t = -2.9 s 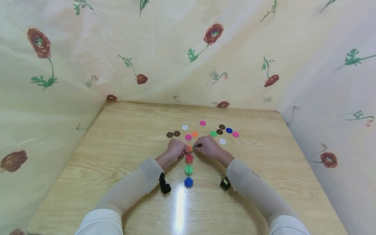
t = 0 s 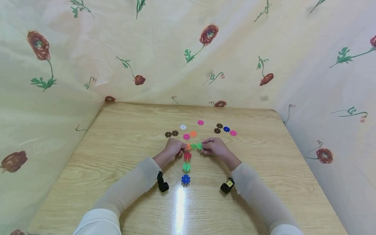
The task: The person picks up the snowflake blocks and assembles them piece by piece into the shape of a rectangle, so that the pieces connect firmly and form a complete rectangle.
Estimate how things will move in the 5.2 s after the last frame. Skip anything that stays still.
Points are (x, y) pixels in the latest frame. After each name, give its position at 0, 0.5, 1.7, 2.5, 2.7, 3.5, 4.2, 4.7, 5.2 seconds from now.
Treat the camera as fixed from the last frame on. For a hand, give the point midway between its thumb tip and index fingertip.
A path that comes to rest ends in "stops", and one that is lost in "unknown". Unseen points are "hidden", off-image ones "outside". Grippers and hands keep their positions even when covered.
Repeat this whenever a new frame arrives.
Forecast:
right hand: (208, 145) (207, 146) (207, 142) (216, 145) (214, 146) (210, 149) (208, 149) (209, 149) (223, 132)

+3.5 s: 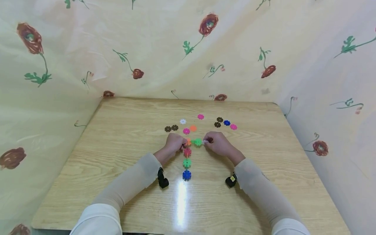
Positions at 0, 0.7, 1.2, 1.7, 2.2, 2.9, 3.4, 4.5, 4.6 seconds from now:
brown snowflake block: (217, 124) (217, 124) (217, 124) (216, 125) (219, 129) (211, 139) (209, 141) stops
right hand: (210, 144) (208, 144) (208, 144) (224, 127) (223, 131) (218, 138) (216, 140) stops

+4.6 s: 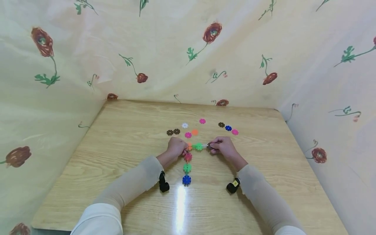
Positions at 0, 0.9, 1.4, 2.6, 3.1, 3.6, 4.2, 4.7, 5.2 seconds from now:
multicolored snowflake block assembly: (187, 163) (191, 158) (190, 160) (193, 167) stops
dark green snowflake block: (194, 146) (188, 141) (179, 147) hidden hidden hidden hidden hidden hidden
light green snowflake block: (199, 147) (191, 141) (181, 144) (176, 156) stops
white snowflake block: (205, 146) (196, 138) (184, 139) (177, 150) stops
brown snowflake block: (209, 146) (200, 137) (187, 136) (178, 146) stops
orange snowflake block: (195, 132) (195, 132) (195, 132) (195, 132) (194, 131) (196, 137) (187, 144) (185, 144) (184, 144)
left hand: (194, 148) (188, 143) (180, 151) (176, 150) (184, 144) stops
right hand: (216, 145) (216, 140) (217, 142) (209, 146) (201, 132) (202, 138) (194, 146) (192, 146) (191, 146)

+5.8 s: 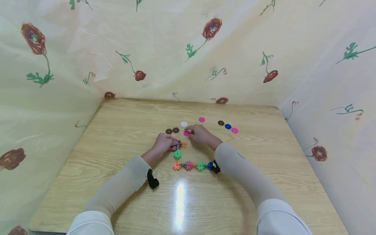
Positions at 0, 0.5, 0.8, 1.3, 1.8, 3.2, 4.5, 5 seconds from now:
pink snowflake block: (187, 133) (190, 141) stops
white snowflake block: (184, 123) (184, 123) (184, 123) (184, 123) (184, 123) (184, 123) (194, 137) (194, 140)
right hand: (192, 133) (197, 140) (198, 141) (196, 142) (195, 141) (194, 133) (200, 137) (200, 142)

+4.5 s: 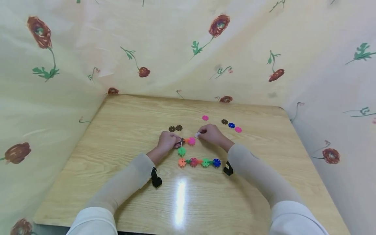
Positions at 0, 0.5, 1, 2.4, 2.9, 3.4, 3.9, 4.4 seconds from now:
pink snowflake block: (206, 117) (206, 117) (206, 117) (205, 119) (210, 124) (206, 139) (204, 140) (202, 139)
right hand: (203, 135) (204, 140) (203, 141) (210, 122) (214, 126) (212, 136) (210, 138) (208, 138)

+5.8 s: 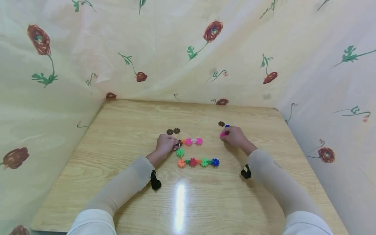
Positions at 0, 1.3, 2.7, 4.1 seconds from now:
pink snowflake block: (224, 135) (206, 140) stops
blue snowflake block: (227, 126) (227, 126) (228, 126) (211, 142)
right hand: (228, 137) (212, 141) (231, 125) (217, 142)

